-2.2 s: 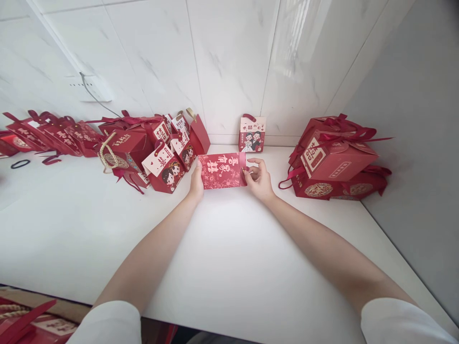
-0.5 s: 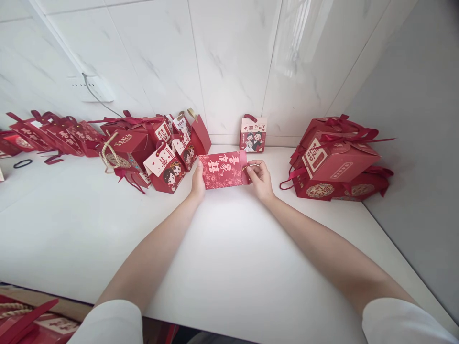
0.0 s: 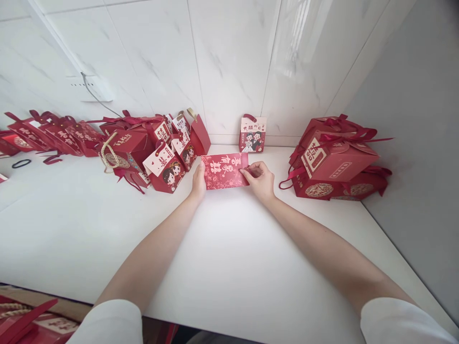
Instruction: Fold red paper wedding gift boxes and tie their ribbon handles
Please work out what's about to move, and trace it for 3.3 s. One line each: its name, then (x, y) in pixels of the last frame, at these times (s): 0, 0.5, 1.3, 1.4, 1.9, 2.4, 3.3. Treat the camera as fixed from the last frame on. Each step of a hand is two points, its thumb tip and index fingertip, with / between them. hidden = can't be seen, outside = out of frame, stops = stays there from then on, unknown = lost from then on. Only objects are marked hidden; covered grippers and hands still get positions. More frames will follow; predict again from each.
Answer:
red gift box with floral print and large characters: (225, 171) (225, 169) (223, 170) (223, 170) (218, 164) stops
left hand: (200, 162)/(210, 160) (200, 162)/(208, 161) (198, 162)/(208, 161) (198, 161)/(208, 161) (192, 161)/(203, 159) stops
right hand: (242, 170)/(250, 170) (245, 169)/(246, 167) (244, 171)/(240, 170) (244, 171)/(241, 168) (245, 170)/(247, 165) (242, 173)/(245, 167) (250, 168)/(250, 172)

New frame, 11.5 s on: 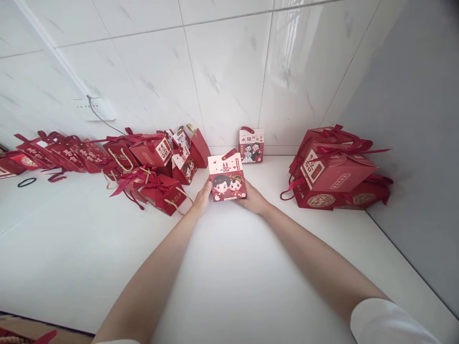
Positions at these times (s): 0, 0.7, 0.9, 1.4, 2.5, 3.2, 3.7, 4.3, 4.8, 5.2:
left hand: (210, 181)/(216, 174) (210, 182)/(224, 196) (211, 182)/(223, 194) (219, 185)/(220, 178) (212, 182)/(218, 179) (218, 188)/(216, 172) (223, 191)/(222, 177) stops

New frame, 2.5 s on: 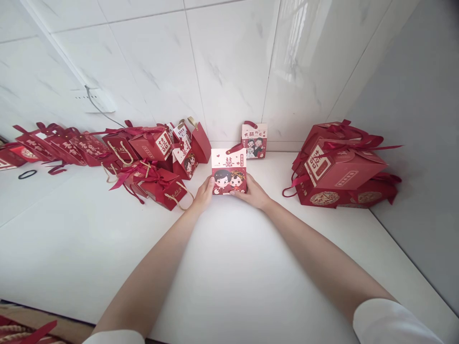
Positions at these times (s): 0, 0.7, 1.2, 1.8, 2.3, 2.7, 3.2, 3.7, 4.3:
left hand: (213, 177)/(219, 174) (219, 184)/(217, 168) (224, 187)/(223, 172) (224, 187)/(224, 172) (224, 187)/(224, 172) (224, 187)/(224, 172) (223, 186)/(223, 172) (221, 183)/(223, 177) (218, 180)/(220, 173)

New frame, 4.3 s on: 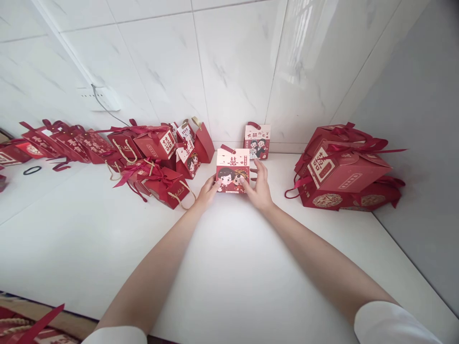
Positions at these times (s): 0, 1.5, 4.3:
red and cream gift box with cartoon couple: (233, 171) (226, 180) (231, 176)
large red gift box with gold rope handles: (167, 187) (119, 202) (71, 217)
left hand: (221, 179)/(223, 172) (160, 172)/(161, 176) unknown
right hand: (241, 180)/(253, 161) (233, 191)/(236, 179) (246, 176)/(249, 162)

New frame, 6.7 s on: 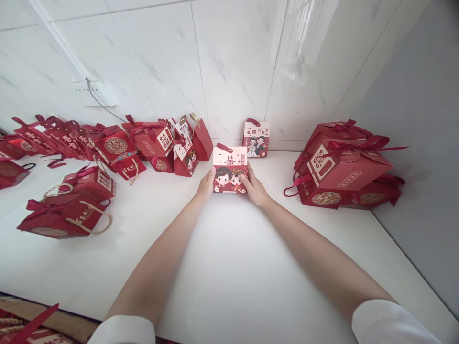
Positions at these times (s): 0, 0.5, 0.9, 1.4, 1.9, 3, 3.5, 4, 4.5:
red and cream gift box with cartoon couple: (230, 171) (224, 182) (224, 182) (224, 181) (224, 182) (225, 167) (224, 167) (230, 177) (222, 186)
left hand: (213, 168)/(221, 169) (209, 165)/(217, 169) (208, 164)/(217, 168) (208, 164)/(216, 167) (209, 165)/(217, 167) (224, 176)/(220, 156) (224, 177)/(222, 159) (210, 171)/(220, 167) (208, 168)/(221, 174)
right hand: (241, 176)/(244, 162) (229, 193)/(236, 166) (229, 192)/(236, 166) unknown

